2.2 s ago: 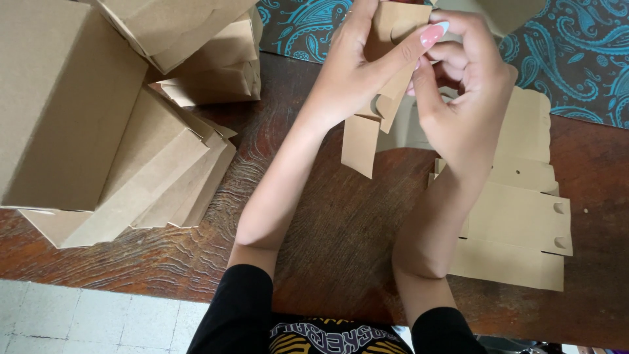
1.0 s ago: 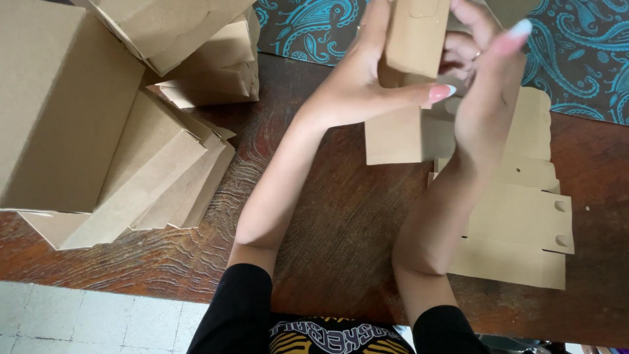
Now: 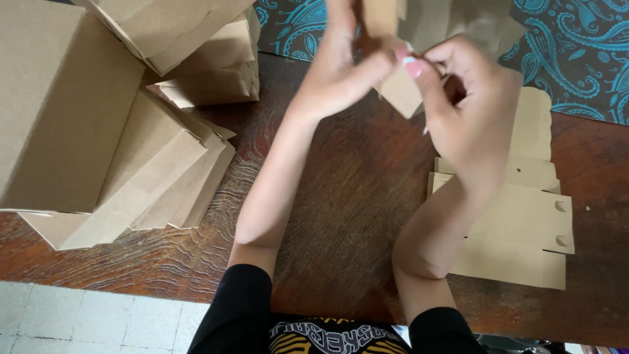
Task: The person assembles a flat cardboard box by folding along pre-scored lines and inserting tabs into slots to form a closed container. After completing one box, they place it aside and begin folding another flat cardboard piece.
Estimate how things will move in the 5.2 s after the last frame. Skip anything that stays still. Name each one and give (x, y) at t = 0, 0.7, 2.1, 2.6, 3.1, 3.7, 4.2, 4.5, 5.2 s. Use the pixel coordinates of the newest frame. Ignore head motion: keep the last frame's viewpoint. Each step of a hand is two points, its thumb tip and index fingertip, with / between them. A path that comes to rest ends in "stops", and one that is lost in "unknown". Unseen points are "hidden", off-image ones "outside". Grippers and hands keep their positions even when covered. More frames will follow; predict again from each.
brown cardboard box with lid: (423, 34) (431, 28) (446, 22) (446, 21) (437, 22) (451, 19) (446, 17) (445, 17) (437, 16)
left hand: (402, 52)/outside (416, 87)/outside (391, 9)/(365, 52) (399, 15)/(368, 50) (400, 15)/(377, 53) (418, 17)/(393, 49) (405, 9)/(376, 45) (398, 7)/(395, 41) (404, 10)/outside
right hand: (411, 57)/(421, 84) (435, 32)/(421, 20) (413, 60)/(406, 23) (412, 57)/(405, 34) (407, 53)/(411, 20) (425, 48)/(423, 19) (411, 47)/(412, 15) (424, 45)/(428, 2) (412, 48)/(405, 16)

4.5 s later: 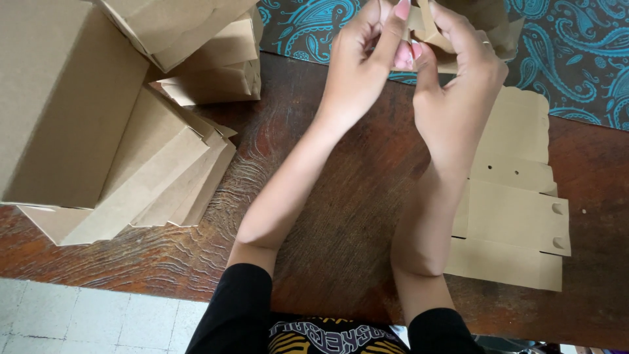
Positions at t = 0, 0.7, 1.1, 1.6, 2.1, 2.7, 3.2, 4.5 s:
brown cardboard box with lid: (447, 22) (439, 20) (418, 20) (431, 17) (427, 17) (428, 26) (406, 22) (411, 124)
left hand: (402, 10)/(398, 44) (407, 14)/(388, 3) (405, 20)/outside (429, 30)/(385, 3) (425, 22)/(378, 2) (362, 5)/outside outside (415, 55)/(420, 50)
right hand: (427, 48)/(431, 6) (414, 51)/(408, 19) (408, 38)/(414, 18) (397, 66)/(413, 69) (409, 59)/(407, 54) (528, 29)/outside (462, 35)/outside (478, 89)/(462, 39)

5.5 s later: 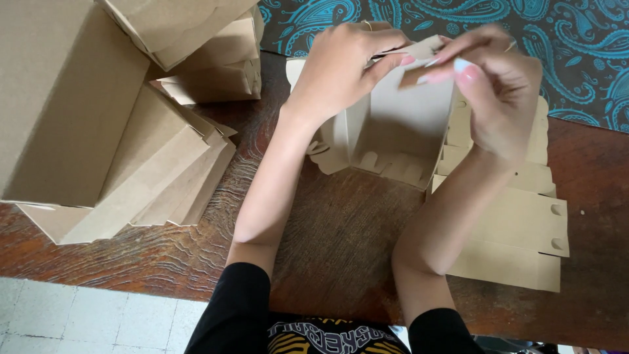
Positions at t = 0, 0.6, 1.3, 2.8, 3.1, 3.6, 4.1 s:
brown cardboard box with lid: (388, 118) (374, 118) (400, 73) (391, 21) (387, 25) (386, 39) (388, 28)
left hand: (410, 56)/(398, 61) (394, 51)/(391, 60) (394, 5)/(364, 32) (422, 47)/(423, 49) (427, 47)/(429, 49) (424, 47)/(433, 38) (423, 47)/(427, 39)
right hand: (461, 61)/(432, 68) (425, 56)/(411, 52) (472, 19)/(460, 31) (439, 55)/(446, 37) (444, 48)/(449, 33) (453, 29)/(448, 35) (449, 37)/(448, 39)

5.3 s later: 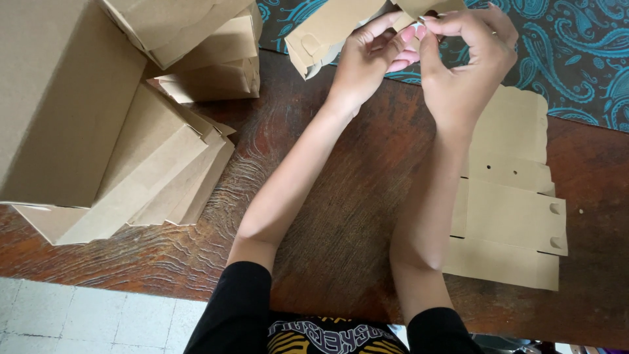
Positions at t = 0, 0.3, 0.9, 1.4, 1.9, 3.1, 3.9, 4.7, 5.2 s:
left hand: (412, 33)/(417, 16) (409, 32)/(418, 30) (409, 31)/(411, 20) (406, 43)/(415, 32) (407, 35)/(418, 31) (408, 35)/(407, 27) (404, 36)/(413, 33) (403, 36)/(410, 31) (402, 29)/(408, 25)
right hand: (431, 24)/(430, 25) (430, 32)/(431, 33) (436, 24)/(427, 30) (430, 37)/(433, 28) (422, 34)/(437, 31) (433, 28)/(437, 32) (423, 27)/(433, 35) (415, 26)/(425, 32) (427, 17)/(429, 24)

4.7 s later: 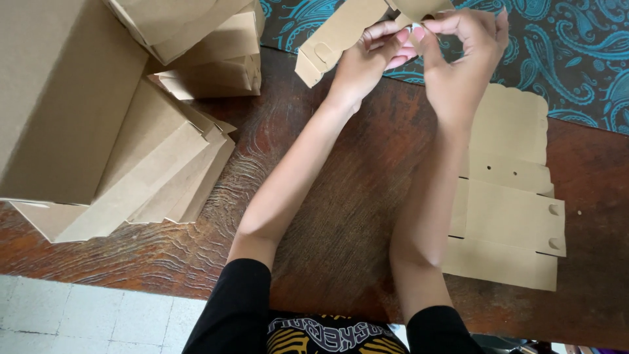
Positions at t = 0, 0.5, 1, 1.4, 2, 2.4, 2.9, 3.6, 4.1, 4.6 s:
brown cardboard box with lid: (378, 16) (381, 19) (366, 18) (372, 19) (432, 24) (428, 38) (405, 62) (410, 57) (423, 61) (420, 62)
left hand: (405, 34)/(412, 30) (404, 27)/(410, 23) (399, 25)/(408, 28) (410, 23)/(421, 33) (405, 10)/outside outside outside/(356, 8) outside/(340, 21) (400, 12)/(400, 15) (403, 22)/(410, 6)
right hand: (417, 24)/(427, 31) (429, 15)/(432, 23) (419, 16)/(423, 26) (422, 30)/outside (502, 20)/(481, 19) (504, 45)/(487, 10) (484, 19)/(472, 16) (517, 10)/outside (412, 39)/(420, 61) (414, 31)/(417, 51)

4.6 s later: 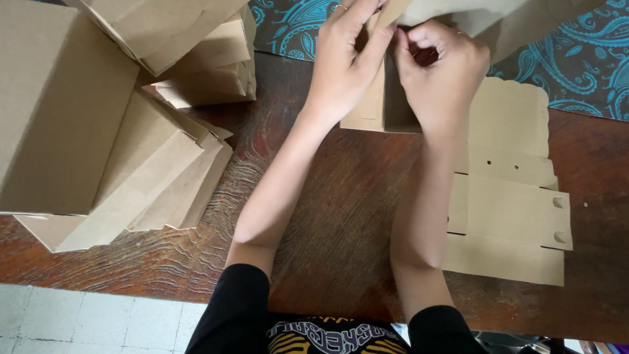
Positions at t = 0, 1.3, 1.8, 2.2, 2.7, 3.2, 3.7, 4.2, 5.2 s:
brown cardboard box with lid: (408, 59) (400, 69) (405, 71) (421, 70) (413, 51) (402, 38) (417, 33) (408, 31) (423, 40)
left hand: (387, 20)/(394, 4) outside/(324, 21) outside (364, 111)/outside (332, 4)/(345, 0) outside outside outside/(340, 1) (374, 11)/(367, 5)
right hand: (402, 28)/(405, 48) (546, 25)/(539, 4) (501, 3)/outside (489, 14)/(474, 14) (493, 45)/(491, 5) (486, 46)/outside (535, 31)/outside (509, 15)/outside (499, 12)/(489, 38)

